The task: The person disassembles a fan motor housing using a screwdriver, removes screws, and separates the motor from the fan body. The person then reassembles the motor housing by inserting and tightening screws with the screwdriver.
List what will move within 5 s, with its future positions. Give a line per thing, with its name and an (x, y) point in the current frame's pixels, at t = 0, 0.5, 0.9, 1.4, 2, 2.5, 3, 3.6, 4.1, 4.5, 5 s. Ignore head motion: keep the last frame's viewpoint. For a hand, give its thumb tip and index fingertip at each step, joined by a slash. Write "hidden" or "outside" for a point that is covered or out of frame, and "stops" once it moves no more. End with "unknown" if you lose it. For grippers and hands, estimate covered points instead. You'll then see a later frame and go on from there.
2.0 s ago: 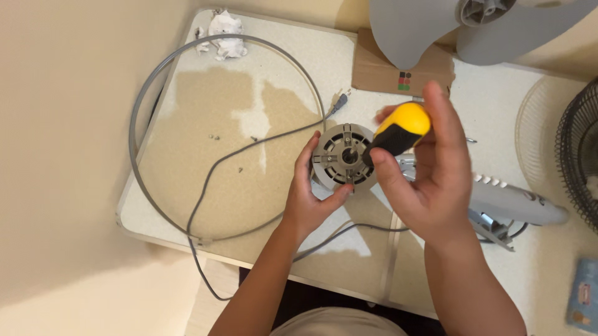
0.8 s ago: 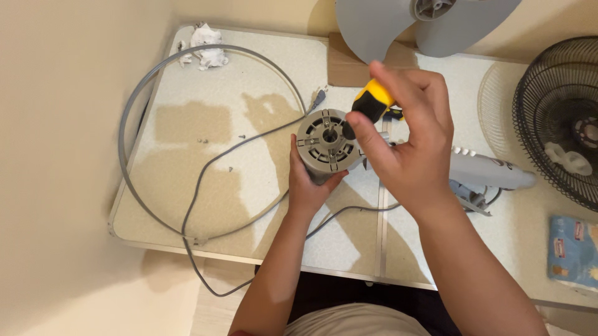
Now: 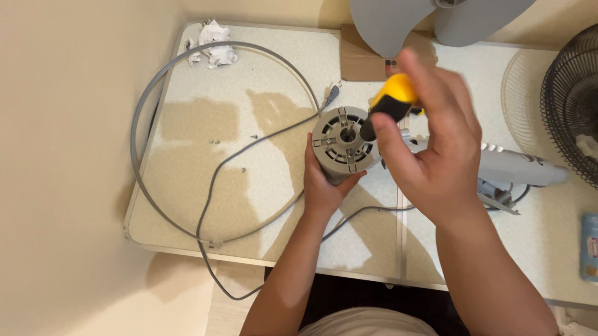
large yellow and black screwdriver: (388, 105) (385, 108) (396, 110) (399, 100) (397, 100) (401, 92) (431, 94) (389, 157) (372, 159) stops
right hand: (383, 118)/(407, 61) (378, 121)/(399, 61) (387, 121)/(416, 65) (398, 117)/(429, 58) (383, 117)/(428, 62) (402, 113)/(437, 69) (440, 112)/(454, 82) (363, 162)/(365, 141) (355, 162)/(358, 151) (356, 161)/(358, 153) (358, 159)/(357, 147)

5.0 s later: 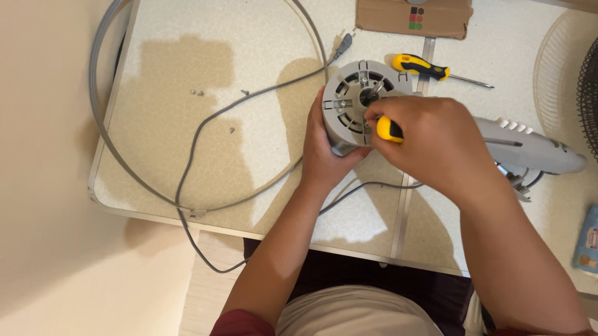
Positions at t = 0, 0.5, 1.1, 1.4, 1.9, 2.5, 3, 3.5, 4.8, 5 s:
large yellow and black screwdriver: (391, 130) (456, 132) (470, 156) (431, 184) (413, 199) (472, 171) (482, 170) (516, 144) (537, 87) (529, 82)
small metal screw: hidden (403, 126) (418, 146) (385, 180) (361, 193) (319, 183) stops
left hand: (376, 145)/(322, 89) (377, 147)/(312, 94) (360, 153)/(341, 128) (395, 198)/(390, 182) (359, 195)/(352, 188) (317, 187)/(318, 180) (304, 184)/(310, 170) (343, 160)/(316, 119) (371, 168)/(330, 92) (371, 168)/(331, 92)
right hand: (372, 131)/(373, 116) (415, 128)/(417, 115) (430, 149)/(428, 144) (395, 185)/(395, 179) (382, 201)/(380, 190) (477, 159)/(500, 131) (518, 153)/(535, 142) (557, 141)/(570, 130) (557, 78)/(584, 59) (547, 64)/(575, 54)

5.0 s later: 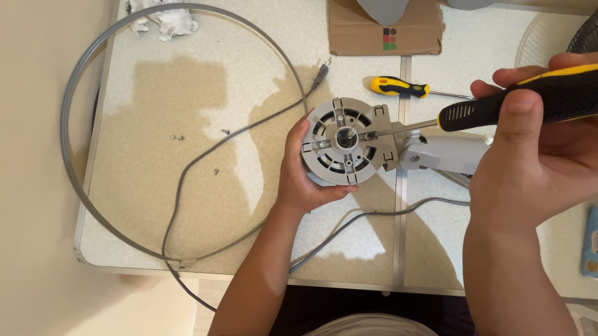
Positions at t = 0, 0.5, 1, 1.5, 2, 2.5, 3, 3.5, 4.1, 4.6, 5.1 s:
large yellow and black screwdriver: (500, 110) (490, 98) (466, 76) (440, 62) (425, 67) (444, 75) (437, 60) (440, 68) (448, 63) (456, 83) (464, 77)
right hand: (515, 94)/(543, 79) (459, 101)/(522, 58) (439, 92)/(498, 38) (415, 91)/(464, 26) (408, 94)/(446, 13) (449, 72)/(480, 13) (452, 83)/(485, 15) (456, 82)/(488, 9) (453, 76)/(506, 4) (452, 84)/(507, 4) (451, 85)/(524, 2)

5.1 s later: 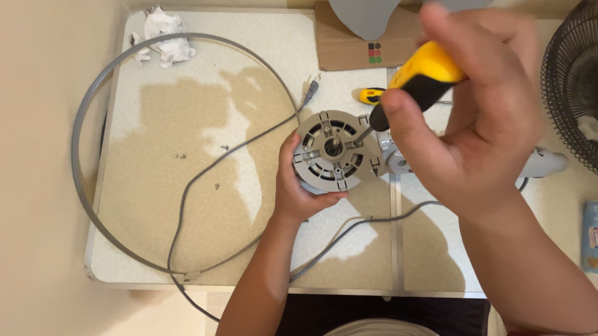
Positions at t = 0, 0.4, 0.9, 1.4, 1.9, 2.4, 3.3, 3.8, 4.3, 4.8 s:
large yellow and black screwdriver: (416, 86) (416, 84) (421, 99) (419, 99) (398, 93) (399, 91) (415, 89) (397, 80) (393, 80) (394, 74)
right hand: (405, 94)/(455, 19) (410, 101)/(446, 31) (419, 109)/(450, 44) (374, 115)/(461, 45) (367, 125)/(412, 73) (369, 124)/(396, 80) (377, 124)/(406, 67) (369, 133)/(394, 82) (368, 130)/(386, 82) (372, 126)/(398, 69)

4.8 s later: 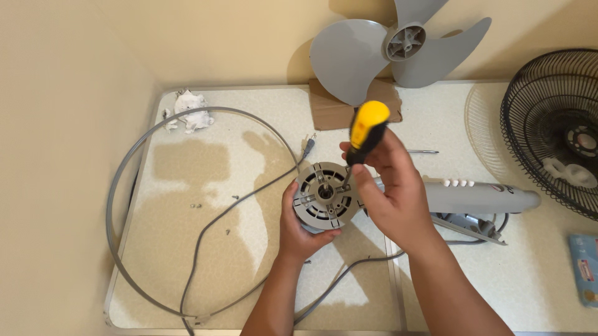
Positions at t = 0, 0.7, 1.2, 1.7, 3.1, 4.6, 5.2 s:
large yellow and black screwdriver: (365, 133) (368, 135) (385, 140) (361, 171) (381, 178) (374, 227) (374, 223)
small metal screw: (344, 188) (344, 188) (344, 188) (344, 188) (358, 185) (309, 267) (298, 263)
left hand: (340, 234)/(295, 183) (342, 234)/(295, 183) (341, 235)/(295, 183) (342, 234)/(295, 184) (342, 236)/(292, 182) (312, 267)/(307, 266) (310, 272)/(305, 273)
right hand: (353, 172)/(368, 130) (356, 168)/(363, 137) (376, 169)/(380, 129) (355, 191)/(361, 170) (363, 191)/(364, 187) (353, 241)/(353, 238) (355, 237)/(354, 232)

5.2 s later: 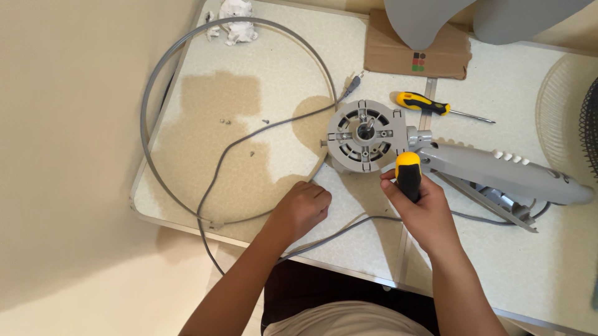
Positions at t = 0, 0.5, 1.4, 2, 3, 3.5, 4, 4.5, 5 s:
large yellow and black screwdriver: (408, 175) (405, 167) (371, 161) (442, 154) (468, 103) (460, 111) (444, 90) (419, 98) (406, 102)
small metal screw: hidden (313, 191) (252, 170) (212, 157) stops
small metal screw: (321, 194) (313, 191) (256, 172) (219, 160) stops
left hand: (326, 208)/(322, 208) (313, 197)/(309, 192) (223, 161)/(222, 151) (299, 165)/(285, 137) (385, 184)/(354, 118) stops
right hand: (384, 185)/(384, 180) (385, 182)/(385, 170) (345, 167)/(347, 141) (410, 151)/(462, 118) (422, 118)/(489, 74) (409, 125)/(476, 75) (401, 121)/(509, 38) (397, 122)/(439, 56) (381, 121)/(415, 50)

